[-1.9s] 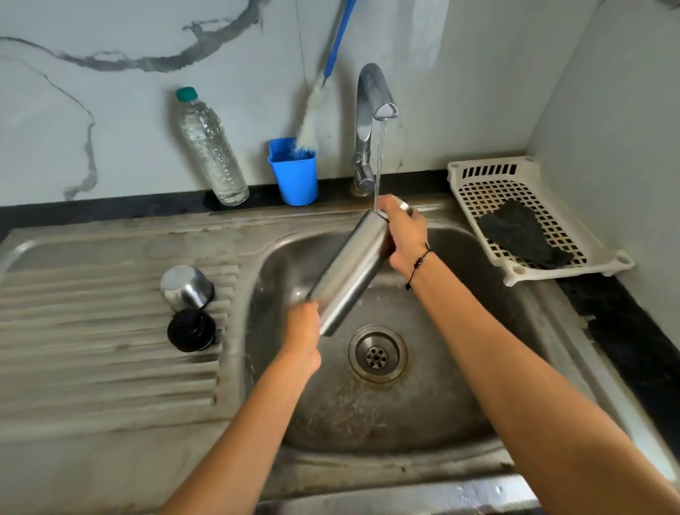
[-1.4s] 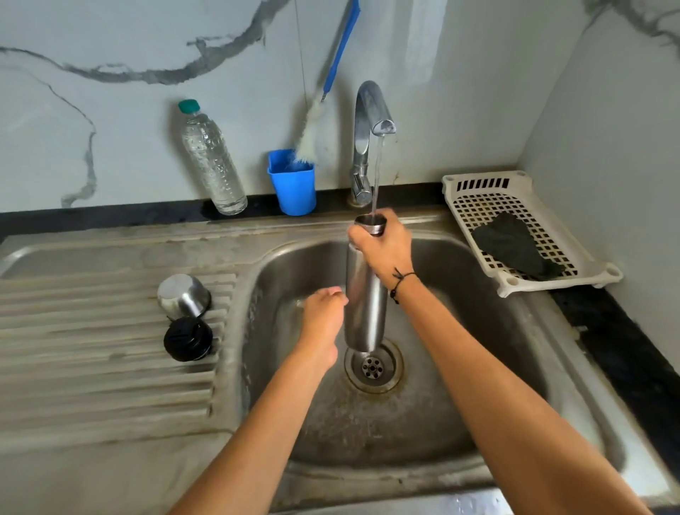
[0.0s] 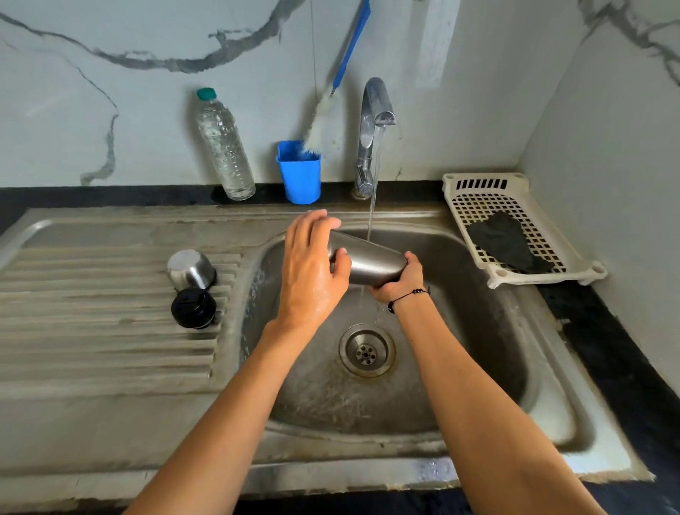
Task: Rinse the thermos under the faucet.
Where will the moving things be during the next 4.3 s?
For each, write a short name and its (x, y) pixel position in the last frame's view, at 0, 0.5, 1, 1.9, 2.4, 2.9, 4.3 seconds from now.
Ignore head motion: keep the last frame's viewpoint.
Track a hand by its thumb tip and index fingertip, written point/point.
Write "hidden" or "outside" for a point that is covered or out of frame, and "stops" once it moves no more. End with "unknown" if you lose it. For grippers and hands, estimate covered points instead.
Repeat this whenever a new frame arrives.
stainless steel thermos: (367, 261) (344, 261) (338, 290) (372, 228) (340, 220) (284, 274) (80, 358)
left hand: (340, 248)/(336, 226) (351, 246)/(294, 209) (362, 258)/(312, 215) (350, 235)/(349, 196) (304, 240)/(309, 195) (250, 286)/(247, 238) (4, 400)/outside
right hand: (396, 247)/(380, 259) (372, 279)/(352, 283) (325, 303)/(341, 264) (355, 251)/(386, 207) (318, 251)/(353, 194) (266, 298)/(293, 237) (39, 412)/(90, 300)

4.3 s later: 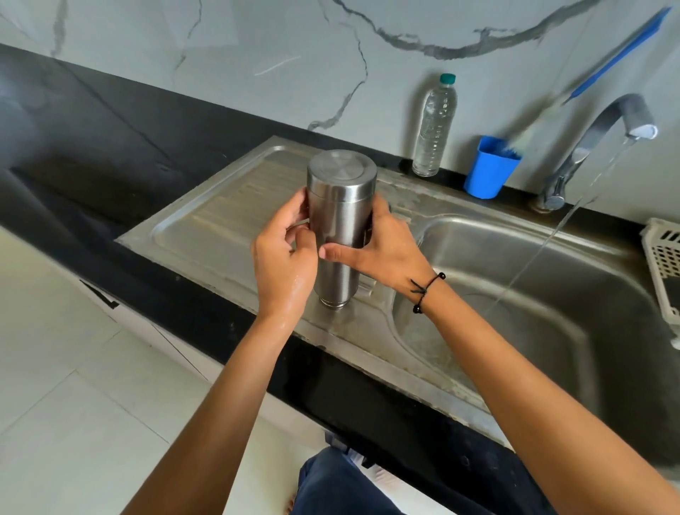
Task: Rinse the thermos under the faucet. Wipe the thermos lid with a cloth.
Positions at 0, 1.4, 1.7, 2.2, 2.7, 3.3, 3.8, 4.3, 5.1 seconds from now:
steel cup-shaped thermos lid: (378, 213) (378, 213) (378, 213) (378, 213) (378, 213) (378, 213) (378, 213) (369, 212) (465, 192)
dark grey cloth: (673, 292) (673, 292) (673, 292) (673, 292) outside outside (502, 267) (452, 244) (507, 246)
left hand: (305, 231)/(304, 187) (539, 211)/(558, 203) (529, 218)/(549, 212) (548, 246)/(566, 243) (633, 278)/(658, 281) (611, 274)/(638, 277) (458, 247)/(473, 243) (409, 204)/(402, 189) (469, 175)/(457, 183)
right hand: (316, 248)/(353, 196) (555, 197)/(559, 167) (558, 202)/(553, 175) (570, 255)/(561, 234) outside outside (511, 246)/(486, 248) (457, 228)/(443, 221) (514, 230)/(509, 219)

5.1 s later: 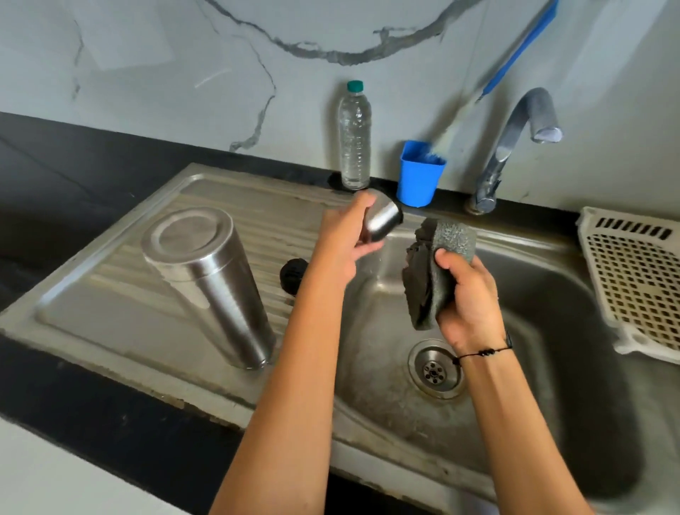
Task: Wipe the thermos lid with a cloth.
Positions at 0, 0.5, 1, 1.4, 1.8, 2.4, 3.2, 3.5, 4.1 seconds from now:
steel cup-shaped thermos lid: (380, 216) (423, 261) (426, 257) (428, 254) (425, 244) (443, 236) (446, 249) hidden hidden
dark grey cloth: (433, 271) (500, 273) (408, 238) (444, 254) (481, 247) (475, 288) (492, 281) (468, 266) (480, 267)
left hand: (379, 199)/(371, 206) (422, 228)/(427, 246) (397, 202)/(436, 228) (417, 193)/(459, 215) (371, 196)/(417, 219) (402, 176)/(459, 207) (434, 190)/(489, 224) (421, 190)/(478, 245) (425, 172)/(478, 213)
right hand: (435, 256)/(430, 241) (497, 251)/(497, 228) (427, 276)/(427, 235) (422, 282)/(437, 245) (446, 257)/(451, 234) (432, 276)/(420, 261) (437, 296)/(442, 270) (458, 291)/(469, 241) (436, 282)/(446, 249)

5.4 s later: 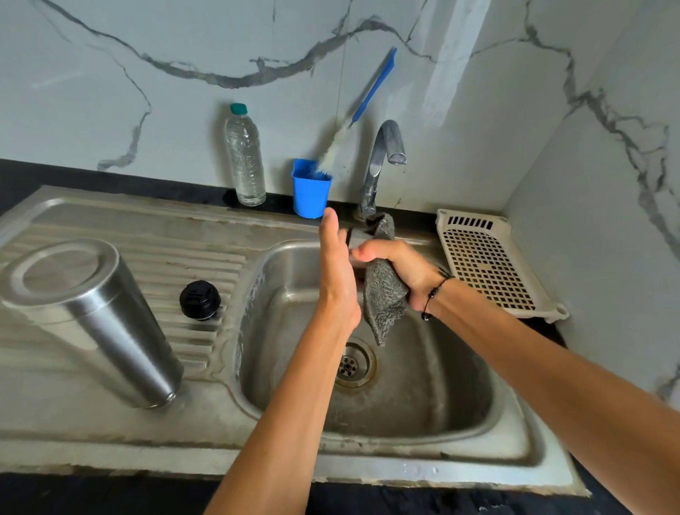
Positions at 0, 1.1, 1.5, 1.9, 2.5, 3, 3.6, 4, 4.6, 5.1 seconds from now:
steel cup-shaped thermos lid: (358, 245) (356, 261) (355, 268) (353, 269) (349, 270) (329, 273) (327, 262) (326, 254) (335, 258) (342, 261)
dark grey cloth: (382, 285) (352, 252) (385, 291) (337, 300) (369, 287) (381, 297) (351, 285) (373, 272) (356, 284) (368, 281)
left hand: (336, 195)/(354, 213) (339, 175)/(372, 218) (329, 194)/(385, 243) (320, 214)/(361, 250) (333, 213)/(366, 225) (348, 238)/(363, 261) (314, 211)/(351, 226) (341, 211)/(349, 228) (348, 217)/(356, 271) (323, 223)/(339, 240)
right hand: (348, 260)/(343, 262) (329, 271)/(343, 229) (360, 287)/(342, 287) (350, 305)/(347, 266) (345, 267)/(339, 270) (354, 277)/(352, 278) (317, 230)/(337, 260) (365, 228)/(321, 248) (343, 229)/(334, 255) (367, 241)/(328, 259)

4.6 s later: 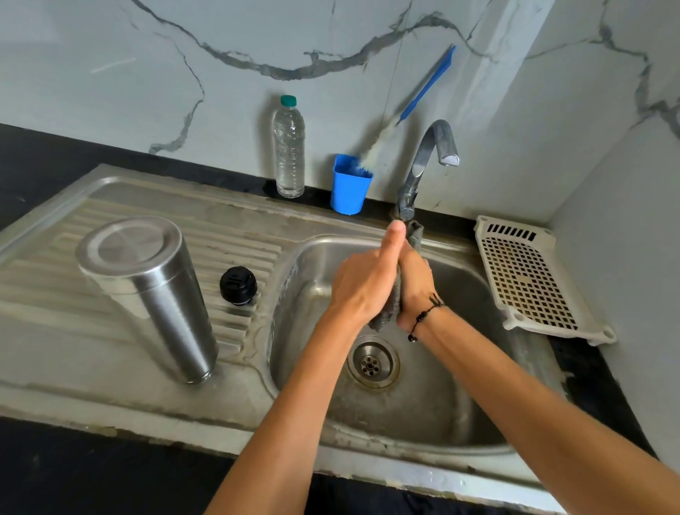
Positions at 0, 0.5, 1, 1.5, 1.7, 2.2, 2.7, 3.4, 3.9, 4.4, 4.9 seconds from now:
steel cup-shaped thermos lid: (376, 257) (382, 260) (322, 266) (291, 255) (280, 252) (255, 243) stops
black thermos stopper: (238, 285) (238, 285) (238, 285) (238, 285) (241, 280) (248, 269) (368, 300) hidden hidden (381, 275) (368, 260)
dark grey cloth: (394, 285) (407, 283) (360, 286) (267, 243) (255, 247) (294, 237) (411, 304) (373, 300) (395, 309) (401, 297) (388, 303)
left hand: (399, 216)/(400, 272) (372, 220)/(380, 238) (292, 238)/(330, 243) (260, 257)/(250, 232) (256, 272)/(242, 249) (265, 270)/(240, 257) (372, 272)/(367, 295) (355, 253)/(377, 270) (377, 247)/(376, 253) (369, 235)/(374, 240) (359, 232)/(359, 247)
right hand: (387, 228)/(374, 253) (409, 242)/(368, 257) (323, 279)/(322, 237) (257, 252)/(253, 223) (249, 252)/(242, 220) (266, 230)/(271, 191) (391, 270)/(407, 251) (360, 263)/(370, 242) (386, 241)/(379, 273) (391, 247)/(401, 273) (380, 260)/(383, 252)

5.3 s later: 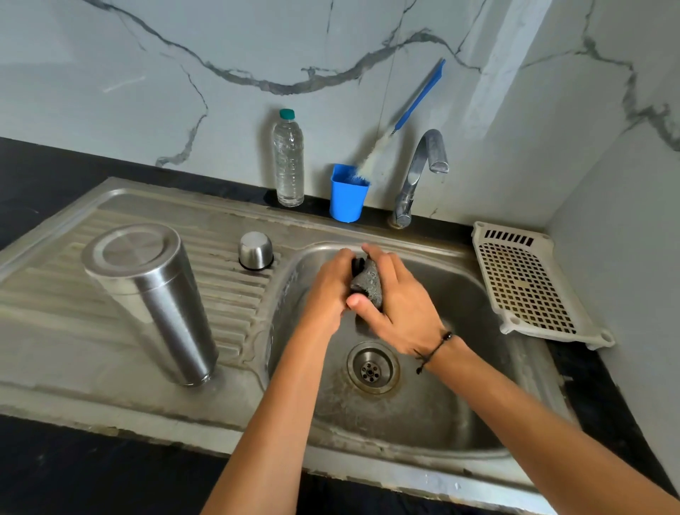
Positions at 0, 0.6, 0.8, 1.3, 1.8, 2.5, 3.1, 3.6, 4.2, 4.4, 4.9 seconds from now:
black thermos stopper: (357, 270) (363, 274) (366, 275) (359, 278) (353, 281) (362, 268) (365, 260) (363, 272) (352, 242) (338, 242) (347, 246)
dark grey cloth: (368, 282) (385, 314) (385, 292) (376, 293) (367, 275) (376, 295) (380, 306) (373, 289) (395, 274) (408, 261) (365, 251)
left hand: (353, 251)/(370, 270) (372, 247)/(361, 258) (348, 224)/(371, 282) (349, 234)/(354, 257) (347, 232)/(365, 286) (356, 220)/(355, 277) (389, 249)/(367, 253) (364, 232)/(364, 261) (339, 229)/(339, 236) (328, 233)/(335, 216) (357, 221)/(363, 234)
right hand: (342, 293)/(358, 249) (375, 244)/(364, 274) (376, 245)/(383, 255) (371, 236)/(370, 247) (357, 273)/(364, 255) (377, 233)/(372, 258) (378, 246)/(358, 268) (369, 242)/(372, 244) (424, 219)/(387, 247) (441, 205)/(403, 229) (340, 266)/(363, 205)

